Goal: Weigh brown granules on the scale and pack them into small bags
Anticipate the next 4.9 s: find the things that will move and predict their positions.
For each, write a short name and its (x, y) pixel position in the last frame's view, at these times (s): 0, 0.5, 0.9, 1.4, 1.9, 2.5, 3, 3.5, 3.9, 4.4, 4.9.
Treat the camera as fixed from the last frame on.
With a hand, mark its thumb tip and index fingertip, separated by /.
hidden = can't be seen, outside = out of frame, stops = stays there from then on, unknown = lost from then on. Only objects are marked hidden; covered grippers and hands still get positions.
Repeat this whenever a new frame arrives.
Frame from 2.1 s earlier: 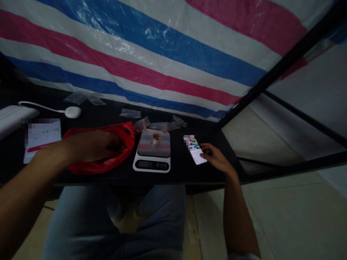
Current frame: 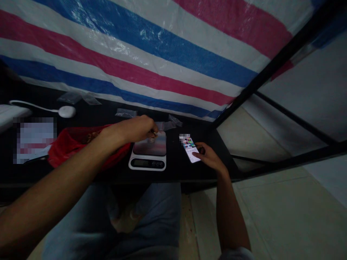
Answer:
small clear plastic cup: (152, 137) (152, 137) (152, 137) (152, 137) (152, 137) (153, 136) (153, 135) (154, 135) (153, 137) (154, 136) (158, 126)
left hand: (154, 134)/(154, 141) (152, 136)/(158, 138) (152, 137)/(157, 137) (146, 132)/(152, 133) (140, 138)/(142, 141) (144, 139)/(148, 141) (150, 131)/(153, 132) (152, 131)/(158, 132) (142, 124)/(148, 115) (146, 130)/(144, 116) (146, 125)/(146, 109)
right hand: (193, 153)/(193, 145) (196, 157)/(194, 145) (191, 153)/(192, 145) (198, 154)/(194, 146) (199, 156)/(195, 146) (163, 137)/(160, 137) (157, 131)/(152, 133) (172, 132)/(169, 132) (190, 141)/(188, 140) (153, 142)/(155, 133) (156, 131)/(155, 124)

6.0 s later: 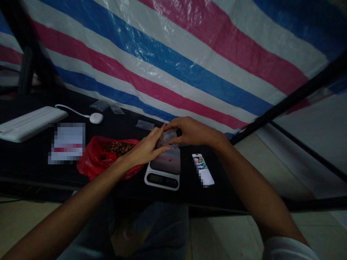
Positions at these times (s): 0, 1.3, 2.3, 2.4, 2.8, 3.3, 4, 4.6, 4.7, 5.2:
small clear plastic cup: (170, 135) (166, 146) (171, 150) stops
small clear zip bag of granules: (164, 138) (143, 122) (149, 128) (150, 129) (153, 127) (154, 132) (165, 138) (159, 138) (160, 138) (148, 128)
left hand: (170, 147)/(171, 124) (151, 126)/(145, 107) (157, 135)/(153, 113) (157, 135)/(152, 112) (154, 124)/(152, 116) (154, 124)/(154, 125) (161, 128)/(160, 129) (163, 130)/(159, 130) (161, 130)/(158, 130) (148, 120)/(147, 119)
right hand: (170, 142)/(160, 135) (158, 147)/(157, 147) (150, 127)/(148, 129) (151, 125)/(151, 127) (158, 125)/(159, 127) (157, 127)/(157, 129) (172, 133)/(172, 135) (161, 131)/(161, 133) (162, 131)/(163, 133) (213, 169)/(213, 164)

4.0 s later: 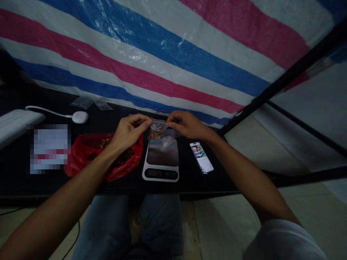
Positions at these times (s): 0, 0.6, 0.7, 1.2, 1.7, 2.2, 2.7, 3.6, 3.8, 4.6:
small clear zip bag of granules: (158, 130) (150, 131) (151, 132) (138, 121) (148, 128) (147, 132) stops
left hand: (152, 121)/(151, 121) (154, 122)/(151, 123) (152, 122)/(149, 122) (137, 113)/(136, 112) (148, 126)/(146, 127) (147, 128)/(145, 128) stops
right hand: (165, 124)/(165, 126) (153, 124)/(153, 126) (153, 123)/(155, 126) (211, 156)/(210, 150) (203, 161)/(205, 150) (204, 160)/(205, 150) (208, 163)/(206, 150) (208, 164)/(205, 151) (208, 163)/(206, 151) (206, 160)/(205, 151)

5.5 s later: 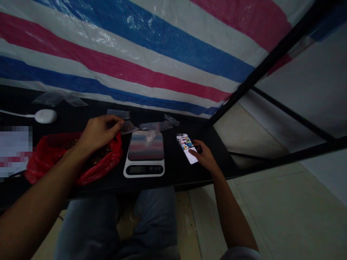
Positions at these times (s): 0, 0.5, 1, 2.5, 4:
left hand: (121, 123)/(123, 123) (122, 123)/(123, 123) (122, 123)/(123, 123) (96, 156)/(103, 152) (144, 133)/(150, 136)

